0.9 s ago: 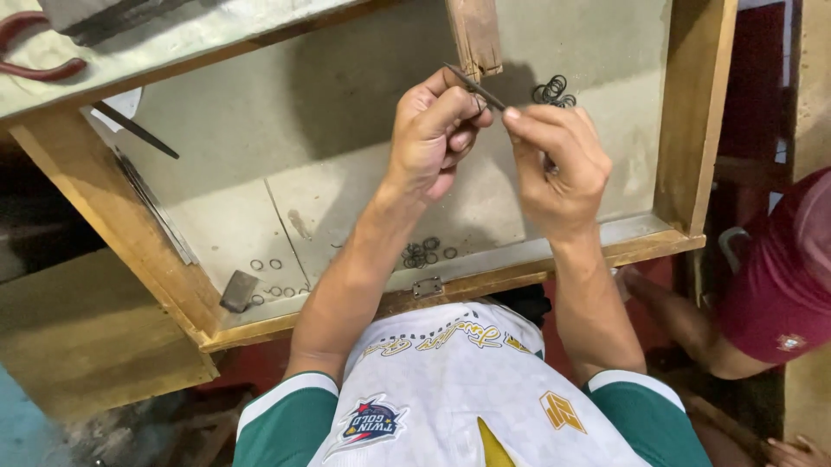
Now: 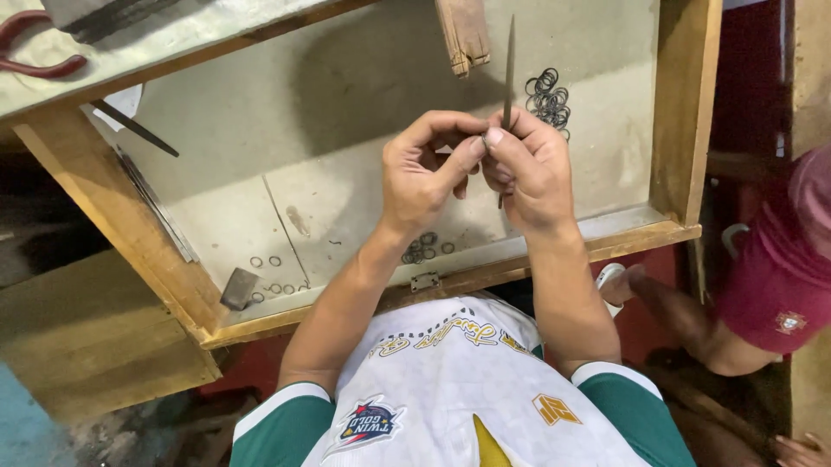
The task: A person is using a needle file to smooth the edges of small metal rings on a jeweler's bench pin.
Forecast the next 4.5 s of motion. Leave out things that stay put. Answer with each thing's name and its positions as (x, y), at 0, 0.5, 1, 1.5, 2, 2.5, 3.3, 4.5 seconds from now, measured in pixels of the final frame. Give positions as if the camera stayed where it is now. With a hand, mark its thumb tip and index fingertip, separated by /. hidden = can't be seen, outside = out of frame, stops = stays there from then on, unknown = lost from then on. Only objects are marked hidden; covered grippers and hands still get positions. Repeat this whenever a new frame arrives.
dark metal needle file: (506, 110) (515, 116) (507, 108) (498, 91) (502, 117) (490, 103) (507, 117) (477, 68)
small metal ring: (486, 139) (475, 120) (471, 106) (467, 91) stops
left hand: (481, 140)/(481, 120) (469, 127)/(460, 111) (469, 107)/(458, 100) (465, 90)/(460, 91) stops
right hand: (492, 137)/(484, 135) (481, 128)/(493, 128) (469, 116)/(481, 121) (466, 100)/(476, 99) (516, 134)/(514, 128) (503, 121)/(502, 111) (519, 137)/(516, 129) (490, 86)/(491, 79)

